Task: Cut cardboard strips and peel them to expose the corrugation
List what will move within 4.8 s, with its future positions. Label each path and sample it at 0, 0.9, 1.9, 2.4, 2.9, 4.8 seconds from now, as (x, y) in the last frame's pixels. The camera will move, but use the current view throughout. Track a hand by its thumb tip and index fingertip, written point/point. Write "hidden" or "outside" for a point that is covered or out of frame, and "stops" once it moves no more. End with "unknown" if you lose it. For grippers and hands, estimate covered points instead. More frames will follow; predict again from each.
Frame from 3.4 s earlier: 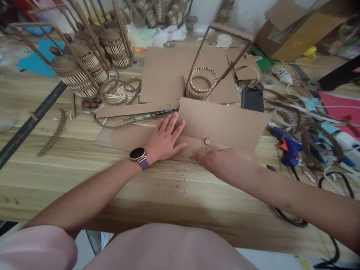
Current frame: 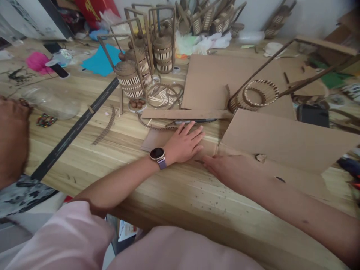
L-shaped folded cardboard sheet: (239, 150) (239, 147) (240, 151) (240, 152) (240, 151) (252, 155)
yellow and black utility knife: (273, 177) (284, 173) (313, 184) hidden hidden hidden
left hand: (202, 147)/(203, 134) (199, 147)/(201, 141) (199, 147)/(202, 140) (199, 147)/(202, 140) (200, 147)/(201, 141) (191, 180)/(194, 150)
right hand: (218, 163)/(211, 168) (225, 167)/(214, 169) (244, 173)/(228, 173) unknown

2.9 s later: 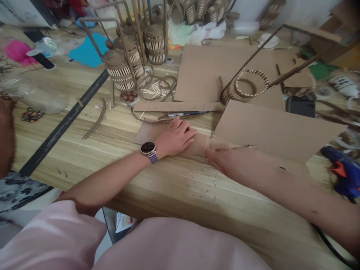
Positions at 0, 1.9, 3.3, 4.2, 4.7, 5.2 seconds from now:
L-shaped folded cardboard sheet: (231, 141) (241, 144) stops
yellow and black utility knife: hidden hidden (249, 161) (267, 164) (297, 169) (283, 170)
left hand: (192, 139)/(194, 132) (183, 171)/(186, 142) stops

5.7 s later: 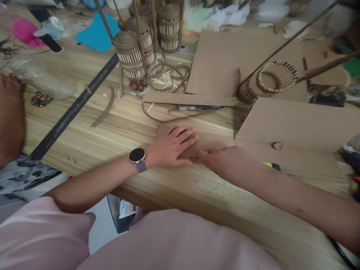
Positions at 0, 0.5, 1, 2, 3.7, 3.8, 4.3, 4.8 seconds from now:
L-shaped folded cardboard sheet: (255, 143) (257, 144) (265, 142) (262, 143) (266, 141) (266, 142) (265, 142) (268, 142)
yellow and black utility knife: (267, 164) (277, 164) (271, 164) (259, 164) (283, 166) (268, 164) (275, 166) hidden
left hand: (192, 163)/(197, 137) (192, 164)/(197, 138) (200, 166)/(202, 139) (186, 169)/(191, 140) (187, 167)/(195, 144) (187, 167)/(195, 144) (187, 167)/(195, 144) (195, 149)/(195, 139)
right hand: (215, 161)/(209, 163) (225, 161)/(212, 162) (261, 162)/(269, 169) (209, 164)/(203, 166) (220, 164)/(220, 168) (214, 165)/(210, 167) (225, 164)/(208, 163) (240, 164)/(246, 171)

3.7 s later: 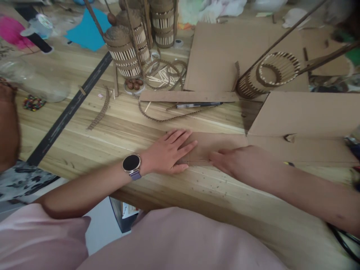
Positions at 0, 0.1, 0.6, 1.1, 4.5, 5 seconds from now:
L-shaped folded cardboard sheet: (268, 138) (268, 138) (267, 138) (271, 139) (261, 138) (261, 139)
yellow and black utility knife: (286, 163) (270, 162) (276, 163) hidden (223, 162) (268, 163)
left hand: (188, 167)/(195, 143) (188, 167)/(195, 143) (187, 166)/(195, 143) (196, 148)/(195, 138) (199, 145)/(208, 133) (199, 146)/(207, 133)
right hand: (221, 163)/(222, 167) (215, 163)/(211, 165) (226, 162)/(209, 162) (241, 162)/(248, 168) (191, 161)/(183, 163) unknown

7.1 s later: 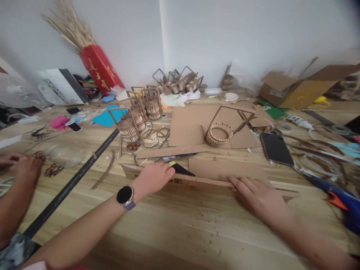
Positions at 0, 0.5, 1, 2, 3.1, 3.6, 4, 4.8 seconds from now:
L-shaped folded cardboard sheet: (207, 178) (206, 192) (206, 196) (202, 182) (204, 194) (204, 192) (204, 193) (206, 186)
yellow and black utility knife: (182, 170) (182, 170) (182, 170) (195, 188) hidden outside outside outside
left hand: (172, 177)/(169, 174) (174, 192)/(171, 191) (184, 216)/(200, 207) (186, 216)/(199, 209) (184, 214)/(193, 206) (183, 213)/(192, 206) (192, 222)/(191, 205) (212, 225)/(218, 208)
right hand: (236, 187)/(229, 180) (240, 204)/(231, 198) (228, 225)/(223, 221) (210, 204)/(207, 189) unknown

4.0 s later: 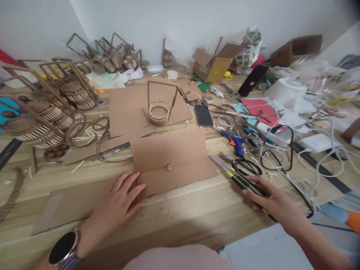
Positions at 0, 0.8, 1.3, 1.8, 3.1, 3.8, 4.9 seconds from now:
L-shaped folded cardboard sheet: (153, 171) (154, 164) (155, 160) (156, 160) (159, 151) (159, 152) hidden
yellow and black utility knife: (242, 182) (241, 182) (234, 177) (231, 178) (214, 163) (197, 171) (196, 175)
left hand: (144, 201)/(143, 187) (162, 194)/(166, 177) (164, 185)/(171, 172) (165, 184)/(172, 171) (163, 177)/(171, 165) (162, 176)/(170, 166) unknown
right hand: (241, 189)/(241, 178) (243, 190)/(236, 177) (234, 183)/(231, 171) (232, 185)/(229, 171) (215, 166)/(212, 155) (202, 176)/(197, 163) (200, 179)/(195, 167)

